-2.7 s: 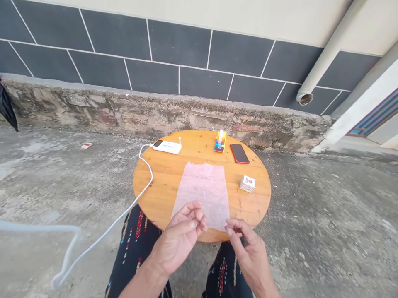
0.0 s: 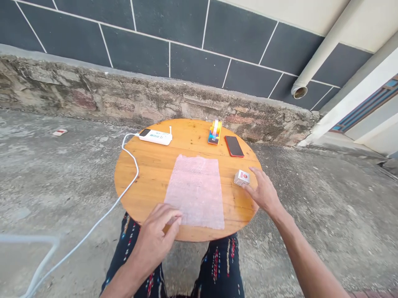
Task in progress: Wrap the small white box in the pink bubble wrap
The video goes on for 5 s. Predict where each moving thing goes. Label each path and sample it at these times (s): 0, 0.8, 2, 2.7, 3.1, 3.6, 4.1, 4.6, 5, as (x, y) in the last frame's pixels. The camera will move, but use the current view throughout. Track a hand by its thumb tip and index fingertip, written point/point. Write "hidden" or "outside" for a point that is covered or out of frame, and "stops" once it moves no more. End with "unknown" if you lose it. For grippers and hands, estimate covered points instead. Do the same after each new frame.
small white box: (242, 178) (196, 184) (200, 187) (199, 187) (199, 184) stops
left hand: (181, 219)/(183, 222) (173, 208)/(179, 205) (173, 210)/(178, 208) (179, 203)/(184, 191) (178, 200)/(184, 188) (177, 200)/(184, 187) (177, 201)/(185, 188) (180, 209)/(188, 199) (185, 212)/(194, 213)
right hand: (245, 183)/(249, 169) (198, 190)/(194, 177) (210, 202)/(210, 186) (207, 195)/(197, 178) (206, 192)/(194, 176) (205, 191)/(195, 175) (205, 191)/(196, 174) (212, 226)/(206, 225) (214, 214)/(210, 216)

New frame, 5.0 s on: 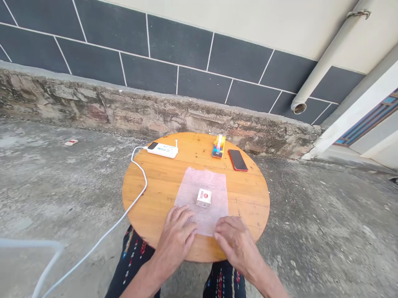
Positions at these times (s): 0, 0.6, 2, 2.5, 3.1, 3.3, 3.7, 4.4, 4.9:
pink bubble wrap sheet: (201, 201) (201, 206) (207, 192) (207, 193) (207, 189) (203, 190) stops
left hand: (191, 228)/(199, 229) (185, 230)/(193, 232) (200, 196)/(204, 199) (199, 197)/(201, 200) (200, 194)/(201, 195) (184, 187)/(185, 186) (183, 198)/(179, 200) (190, 195)/(187, 199) (188, 195)/(188, 198)
right hand: (220, 231)/(216, 233) (209, 208)/(204, 192) (222, 203)/(221, 197) (233, 205)/(233, 197) (206, 203)/(200, 200) (205, 202)/(200, 202) (205, 202)/(202, 204) stops

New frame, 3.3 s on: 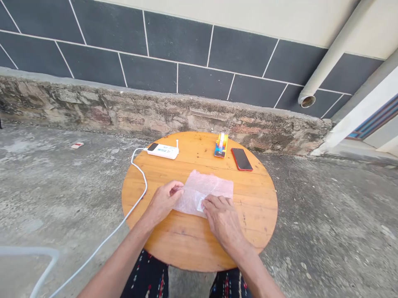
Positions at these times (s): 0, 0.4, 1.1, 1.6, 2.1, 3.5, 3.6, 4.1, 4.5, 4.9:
left hand: (183, 191)/(185, 190) (183, 203)/(179, 205) (191, 199)/(189, 203) (189, 200)/(189, 202) (202, 216)/(208, 214) (188, 199)/(186, 200) (188, 199)/(186, 203) (186, 199)/(185, 189) (189, 200)/(187, 201) (197, 198)/(196, 203)
right hand: (207, 207)/(202, 207) (207, 207)/(203, 209) (206, 208)/(206, 212) (207, 208)/(205, 211) (218, 202)/(210, 202) (208, 212)/(204, 211) (208, 212)/(205, 211) (206, 211)/(201, 203) (206, 210)/(201, 207) (205, 212)/(200, 206)

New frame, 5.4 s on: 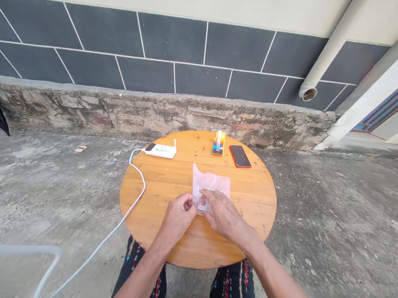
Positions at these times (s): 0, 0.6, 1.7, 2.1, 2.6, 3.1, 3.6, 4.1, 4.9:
pink bubble wrap sheet: (210, 190) (209, 190) (210, 195) (210, 195) (209, 194) (208, 194) (206, 192) (202, 190) (202, 191)
left hand: (196, 204)/(197, 206) (197, 211)/(206, 210) (196, 210)/(204, 214) (198, 210)/(203, 214) (199, 210)/(203, 216) (199, 209)/(202, 216) (199, 209)/(202, 216) (197, 211)/(203, 216) (198, 211)/(205, 211)
right hand: (207, 211)/(200, 194) (208, 212)/(201, 191) (220, 210)/(220, 213) (218, 206)/(220, 213) (215, 205)/(221, 212) (213, 201)/(216, 205) (211, 201)/(209, 205) (207, 210)/(200, 208) (207, 211)/(201, 189)

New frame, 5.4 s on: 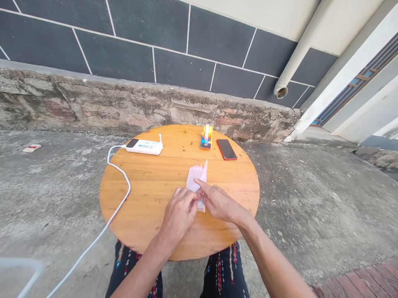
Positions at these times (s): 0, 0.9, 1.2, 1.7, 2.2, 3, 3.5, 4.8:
left hand: (194, 200)/(198, 204) (193, 201)/(197, 207) (193, 199)/(198, 207) (194, 199)/(197, 206) (194, 201)/(197, 207) (195, 198)/(198, 205) (194, 199)/(198, 206) (195, 205)/(200, 212)
right hand: (206, 200)/(193, 180) (208, 181)/(197, 182) (209, 181)/(202, 184) (202, 181)/(199, 187) (197, 182)/(196, 189) (205, 186)/(196, 186) (206, 184)/(199, 185) (199, 184)/(194, 180)

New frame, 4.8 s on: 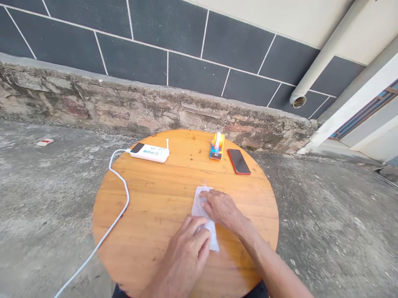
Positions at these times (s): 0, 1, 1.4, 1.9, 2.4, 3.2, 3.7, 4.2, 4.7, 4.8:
left hand: (203, 235)/(209, 247) (204, 239)/(210, 249) (205, 238)/(212, 245) (197, 239)/(206, 240) (203, 205)/(206, 198) (204, 201)/(207, 192) (198, 198)/(201, 188) (195, 201)/(196, 193) (192, 204)/(196, 206) (192, 203)/(196, 207)
right hand: (207, 202)/(201, 197) (210, 251)/(203, 223) (211, 248)/(206, 227) (209, 245)/(202, 230) (207, 246)/(201, 231) (208, 244)/(201, 231) (210, 244)/(201, 230) (213, 243)/(203, 234) stops

